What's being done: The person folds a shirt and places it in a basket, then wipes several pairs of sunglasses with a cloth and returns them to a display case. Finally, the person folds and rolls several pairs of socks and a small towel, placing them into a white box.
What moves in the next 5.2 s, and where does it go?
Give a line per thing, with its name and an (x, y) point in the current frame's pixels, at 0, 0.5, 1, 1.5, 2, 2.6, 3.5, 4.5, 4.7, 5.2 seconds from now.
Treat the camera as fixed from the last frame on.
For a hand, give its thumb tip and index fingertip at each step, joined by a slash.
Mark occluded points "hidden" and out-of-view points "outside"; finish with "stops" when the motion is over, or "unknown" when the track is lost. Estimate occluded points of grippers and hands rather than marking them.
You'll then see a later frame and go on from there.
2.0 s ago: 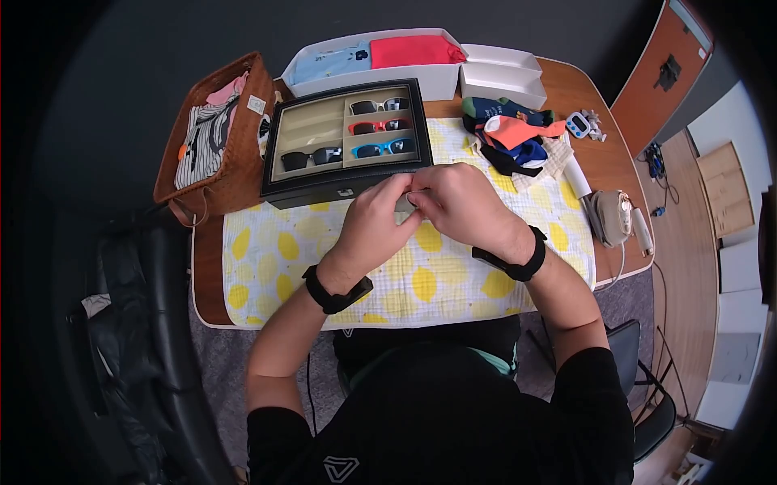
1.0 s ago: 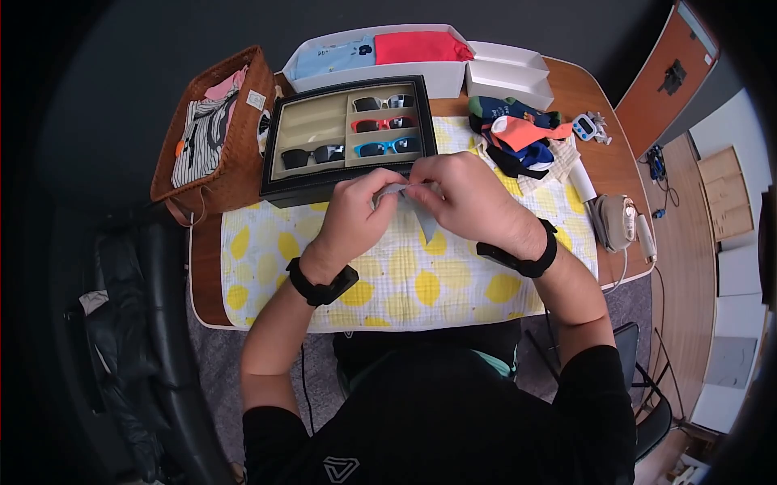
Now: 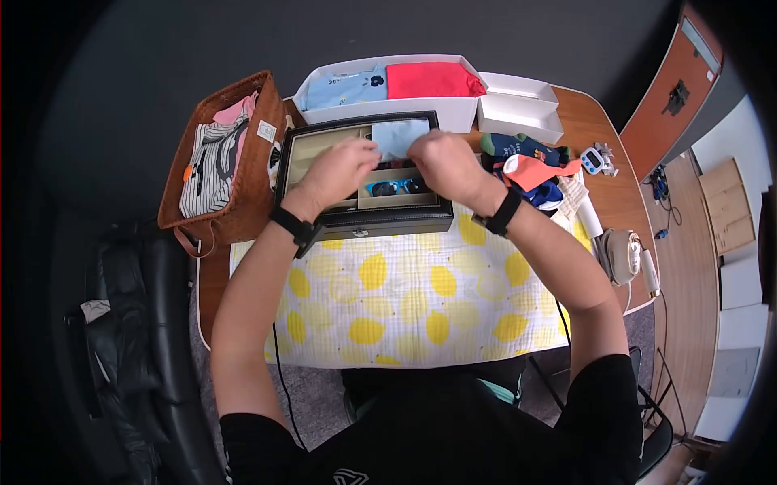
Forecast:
light blue cleaning cloth: (398, 141) (403, 167) stops
small white rectangular box: (520, 118) (520, 118) (520, 118) (520, 118) (520, 118) (520, 118) (520, 118) (546, 84) (526, 127) (401, 275)
left hand: (370, 164)/(376, 156) (377, 201)/(387, 183) (402, 186)/(395, 147) (404, 192)/(385, 138) (380, 219)/(378, 173) (384, 253)/(389, 249) (373, 246)/(379, 244) (390, 266)/(390, 264) (384, 256)/(387, 246) (373, 316)/(371, 257)
right hand: (423, 160)/(417, 158) (425, 201)/(430, 199) (420, 216)/(424, 183) (418, 179)/(424, 140) (498, 190)/(501, 160) (542, 190)/(539, 171) (525, 197)/(539, 154) (572, 114)/(571, 117) (564, 171)/(564, 173) (447, 309)/(444, 301)

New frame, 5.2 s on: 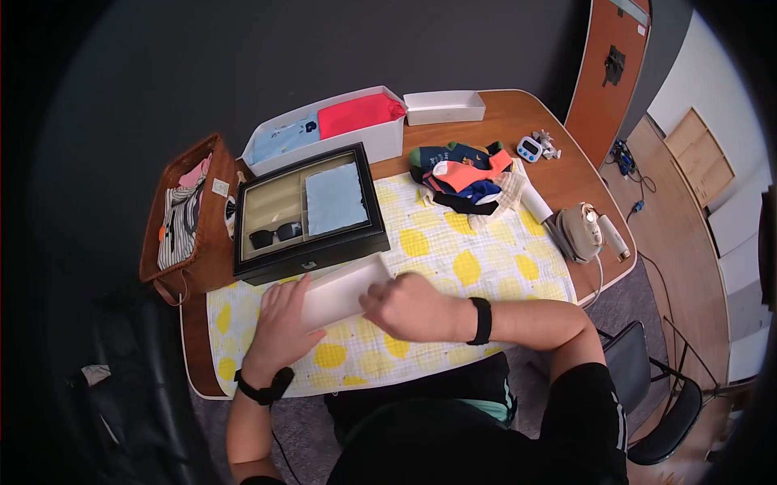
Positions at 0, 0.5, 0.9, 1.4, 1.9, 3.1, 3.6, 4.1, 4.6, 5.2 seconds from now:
small white rectangular box: (340, 292) (292, 299) (276, 302) stops
orange sock with white toe and heel: (467, 173) (459, 171) (474, 139) (370, 198) (363, 211) (371, 213) (376, 224) (381, 222) (387, 217) (381, 162)
blue sock with orange stripes: (478, 190) (478, 190) (478, 190) (478, 190) (431, 173) (405, 170) (442, 212) (464, 199) (418, 270) (398, 229)
left hand: (322, 334)/(309, 278) (275, 332)/(264, 283) (328, 286)/(327, 247) (357, 169)/(359, 175) (349, 167)/(353, 172) (358, 167)/(360, 154) (364, 171)/(371, 171) (356, 165)/(376, 163) (352, 165)/(380, 156) (378, 180)/(376, 154)
right hand: (387, 316)/(382, 309) (458, 176)/(464, 154) (482, 119)/(478, 117) (415, 151)/(410, 132) (434, 174)/(442, 172) (450, 152)/(459, 151) (510, 163)/(482, 137) (505, 175)/(489, 153) (448, 225)/(451, 220) (423, 130)/(413, 134)

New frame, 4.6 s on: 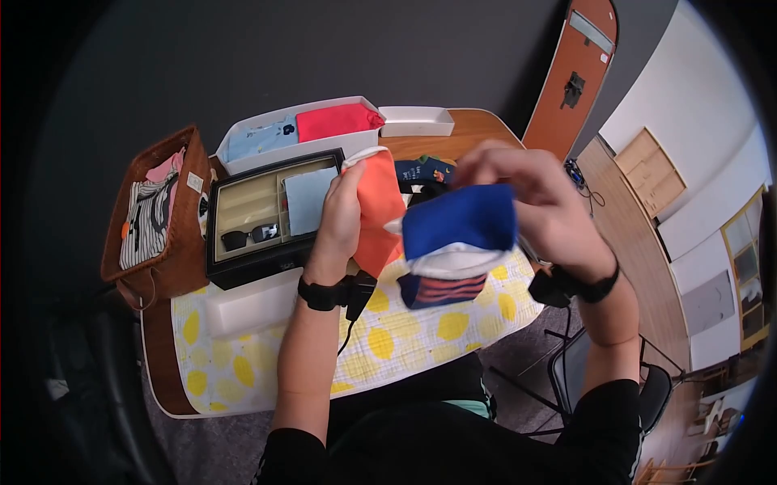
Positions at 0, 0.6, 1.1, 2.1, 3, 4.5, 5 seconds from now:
orange sock with white toe and heel: (379, 216) (387, 160) (455, 137) hidden hidden (417, 225) (467, 195)
blue sock with orange stripes: (452, 246) (417, 217) (495, 152) (492, 165) (503, 160) (452, 242) (497, 99)
left hand: (355, 162)/(378, 157) (394, 173)/(390, 150) (450, 213)/(446, 196) (438, 240)/(433, 240) (432, 236)/(428, 235) (437, 228)/(434, 206) (474, 127)/(456, 100)
right hand: (480, 206)/(482, 202) (435, 133)/(423, 136) (544, 44)/(523, 35) (552, 61)/(544, 60) (577, 63)/(575, 56) (435, 181)/(426, 153) (488, 200)/(505, 126)

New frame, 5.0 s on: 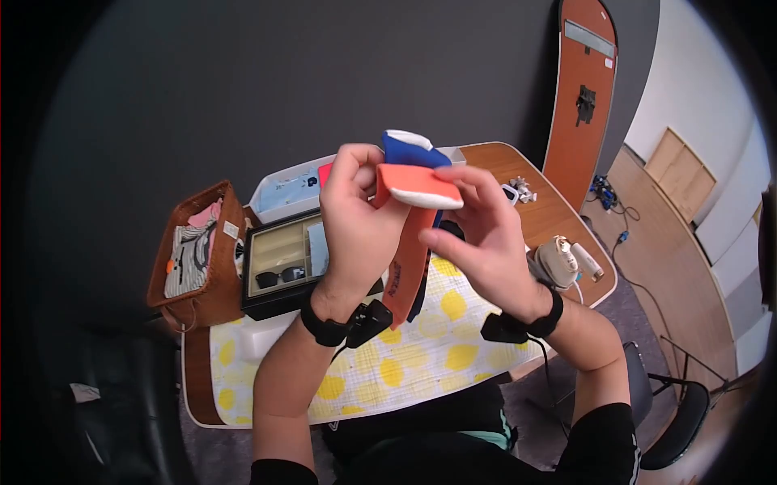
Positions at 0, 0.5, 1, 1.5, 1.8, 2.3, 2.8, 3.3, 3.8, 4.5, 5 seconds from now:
orange sock with white toe and heel: (409, 236) (414, 239) (413, 211) (410, 211) (431, 237) (422, 259) (417, 260) (426, 253) (436, 248) (445, 243) (444, 245)
blue sock with orange stripes: (415, 152) (456, 299) (378, 251) (371, 164) (390, 197) (404, 283) (408, 287) (416, 280) (434, 290) (437, 297) (432, 282)
left hand: (414, 177)/(392, 158) (378, 231)/(367, 220) (371, 206)/(375, 202) (366, 212)/(359, 204) (397, 228)/(390, 226) (403, 234)/(400, 234) (396, 244)/(389, 219) (409, 203)/(405, 199) (415, 238)/(416, 245) (448, 268)/(450, 260) (434, 333)/(424, 321)
right hand: (425, 239)/(436, 172) (420, 157)/(410, 159) (450, 119)/(443, 119) (469, 120)/(460, 109) (456, 137)/(451, 130) (427, 185)/(426, 186) (417, 188)/(414, 188) (415, 193)/(409, 191) (441, 175)/(437, 170) (458, 162)/(460, 159) (451, 165)/(456, 163)

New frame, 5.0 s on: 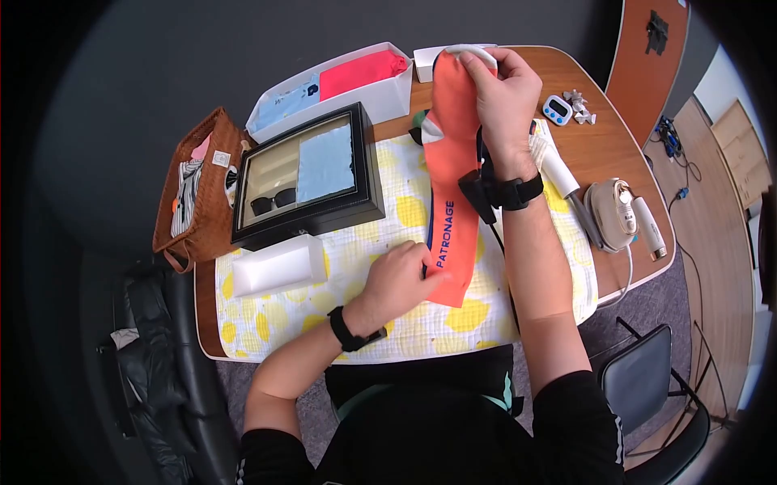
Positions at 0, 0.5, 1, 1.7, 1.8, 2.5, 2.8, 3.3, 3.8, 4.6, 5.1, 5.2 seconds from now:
orange sock with white toe and heel: (453, 170) (451, 173) (452, 174) (451, 175) (452, 176) (450, 170) (431, 171) (377, 178) (398, 215) (391, 228) (392, 188) (383, 183)
blue sock with orange stripes: (431, 221) (477, 157) (476, 215) (475, 215) (476, 216) (476, 224) (459, 171) (332, 129) (400, 130) (370, 130) (375, 87) (357, 101)
left hand: (436, 283)/(424, 265) (432, 305)/(440, 297) (434, 317)/(443, 297) (443, 339)/(462, 284) (441, 327)/(458, 280) (435, 225)/(440, 206) (388, 141)/(360, 100) (354, 133)/(349, 98) (383, 148)/(364, 105) (355, 158)/(348, 92) (369, 156)/(350, 90) (361, 144)/(337, 98)
right hand: (462, 57)/(472, 55) (462, 59)/(469, 59) (465, 59)/(471, 58) (463, 60)/(468, 59) (464, 61)/(469, 60) (458, 57)/(464, 55) (419, 74)/(422, 67) (361, 123)/(373, 105) (370, 120)/(378, 70) (353, 144)/(347, 80) (395, 120)/(399, 103) (395, 121)/(397, 107)

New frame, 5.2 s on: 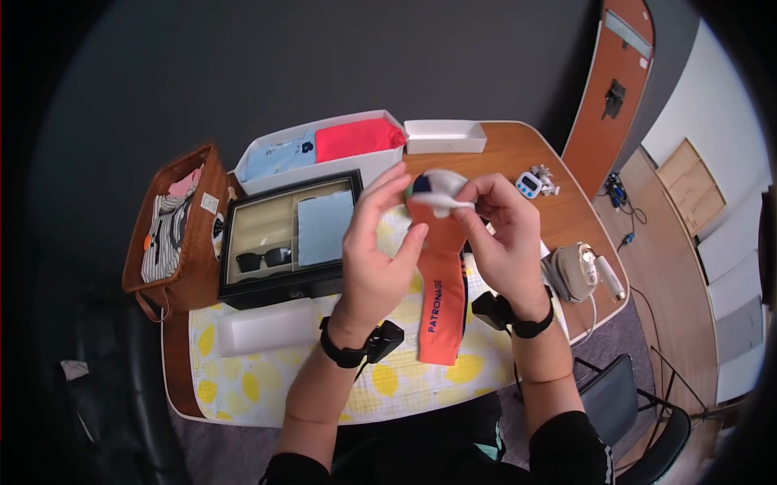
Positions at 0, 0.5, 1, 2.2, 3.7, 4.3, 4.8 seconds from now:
orange sock with white toe and heel: (441, 261) (463, 290) (486, 265) (520, 256) (546, 287) (432, 285) (434, 290)
blue sock with orange stripes: (422, 186) (459, 260) (506, 368) (450, 317) (456, 374) (407, 320) (413, 328)
left hand: (420, 224)/(410, 180) (476, 164)/(480, 159) (491, 160)/(484, 138) (475, 235)/(478, 222) (487, 275)/(502, 210) (429, 253)/(431, 241) (434, 218)/(434, 205)
right hand: (455, 210)/(459, 199) (517, 178)/(519, 176) (550, 112)/(539, 105) (652, 138)/(639, 120) (689, 165)/(685, 127) (467, 205)/(464, 187) (458, 213)/(456, 194)

